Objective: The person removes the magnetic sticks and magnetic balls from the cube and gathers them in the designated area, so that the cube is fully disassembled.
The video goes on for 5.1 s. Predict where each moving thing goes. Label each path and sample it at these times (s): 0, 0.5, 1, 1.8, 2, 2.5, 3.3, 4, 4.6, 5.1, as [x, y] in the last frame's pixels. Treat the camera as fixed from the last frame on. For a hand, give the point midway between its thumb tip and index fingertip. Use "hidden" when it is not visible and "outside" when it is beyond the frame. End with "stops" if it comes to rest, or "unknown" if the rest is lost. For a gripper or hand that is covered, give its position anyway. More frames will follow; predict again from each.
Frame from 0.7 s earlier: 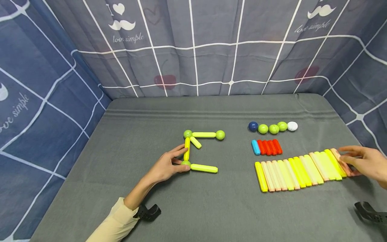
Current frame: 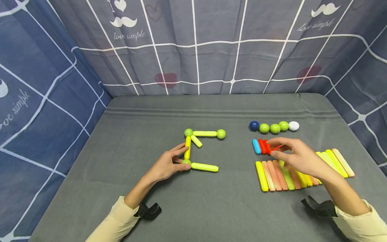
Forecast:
long pale yellow magnetic stick: [205, 167] [205, 167] [203, 167] [208, 166] [210, 167] [216, 168] [246, 165] [333, 153] [354, 159] [351, 160]
right hand: [268, 150] [215, 164] [200, 169] [204, 164] [204, 164] [211, 166] [241, 159] [334, 145] [358, 153] unknown

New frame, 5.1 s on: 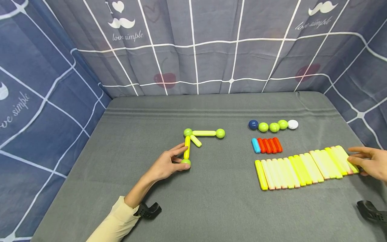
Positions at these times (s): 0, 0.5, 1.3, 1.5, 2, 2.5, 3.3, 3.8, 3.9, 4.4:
short pale yellow magnetic stick: [195, 141] [195, 141] [195, 141] [195, 141] [194, 141] [192, 143] [193, 145] [197, 145] [200, 145] [243, 139]

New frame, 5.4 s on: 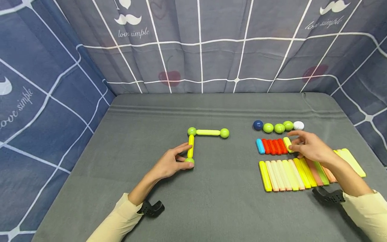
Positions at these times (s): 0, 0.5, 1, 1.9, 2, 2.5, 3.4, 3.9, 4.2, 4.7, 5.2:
long bright yellow magnetic stick: [191, 147] [191, 147] [191, 148] [197, 153] [198, 153] [200, 154] [203, 164] [210, 164] [211, 167] [211, 166] [211, 172]
long pale yellow magnetic stick: [208, 132] [208, 132] [209, 133] [208, 134] [208, 134] [209, 135] [205, 140] [196, 146] [193, 152] stops
green magnetic ball: [190, 161] [190, 161] [191, 163] [203, 169] [206, 170] [208, 171] [216, 178] [229, 165] stops
green magnetic ball: [192, 131] [192, 131] [193, 133] [193, 138] [193, 138] [193, 140] [192, 150] [191, 163] [192, 169] stops
green magnetic ball: [224, 133] [224, 133] [225, 134] [224, 131] [224, 131] [223, 129] [218, 132] [200, 133] [194, 137] [191, 137] [190, 136]
left hand: [192, 157] [191, 157] [193, 158] [204, 162] [204, 160] [200, 159] [194, 156] [192, 164] [194, 169] stops
right hand: [289, 143] [288, 142] [283, 142] [223, 166] [217, 169] [206, 173] [213, 181] [224, 168] [223, 168] [223, 166] [225, 165]

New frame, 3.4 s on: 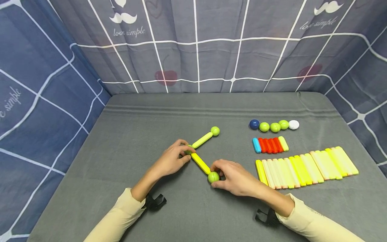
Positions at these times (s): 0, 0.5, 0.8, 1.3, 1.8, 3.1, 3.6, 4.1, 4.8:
long bright yellow magnetic stick: [201, 163] [207, 164] [208, 167] [208, 166] [209, 171] stops
long pale yellow magnetic stick: [203, 140] [193, 146] [191, 151] stops
green magnetic ball: [213, 177] [226, 164] [226, 164] [226, 163] [226, 162] [306, 121] [304, 124] stops
green magnetic ball: [189, 150] [188, 163] [189, 169] stops
green magnetic ball: [215, 131] [197, 132] [191, 137] stops
left hand: [191, 155] [190, 164] [192, 169] stops
right hand: [211, 181] [221, 167] [220, 167] [220, 165] [222, 164] [307, 117] [306, 122] [307, 121] [253, 151]

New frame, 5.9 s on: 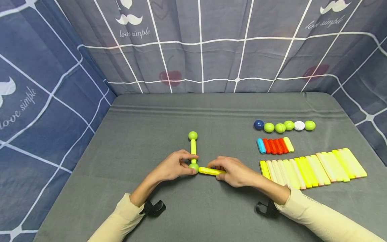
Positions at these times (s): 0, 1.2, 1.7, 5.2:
long bright yellow magnetic stick: [212, 172] [221, 170] [229, 168] hidden
right hand: [211, 176] [220, 174] [229, 170] unknown

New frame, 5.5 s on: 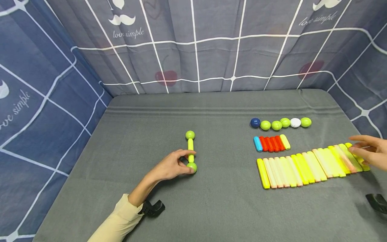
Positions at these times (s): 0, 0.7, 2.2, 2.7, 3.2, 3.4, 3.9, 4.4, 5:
long pale yellow magnetic stick: [190, 150] [191, 151] [194, 154] [198, 155] [199, 160] stops
green magnetic ball: [192, 167] [201, 166] [209, 164] [214, 161] [217, 162] [217, 162] [224, 144] [241, 123] [245, 122]
green magnetic ball: [190, 135] [182, 139] [181, 145] [181, 147] [181, 157] stops
left hand: [193, 164] [196, 158] [198, 159] [188, 156] [186, 160] stops

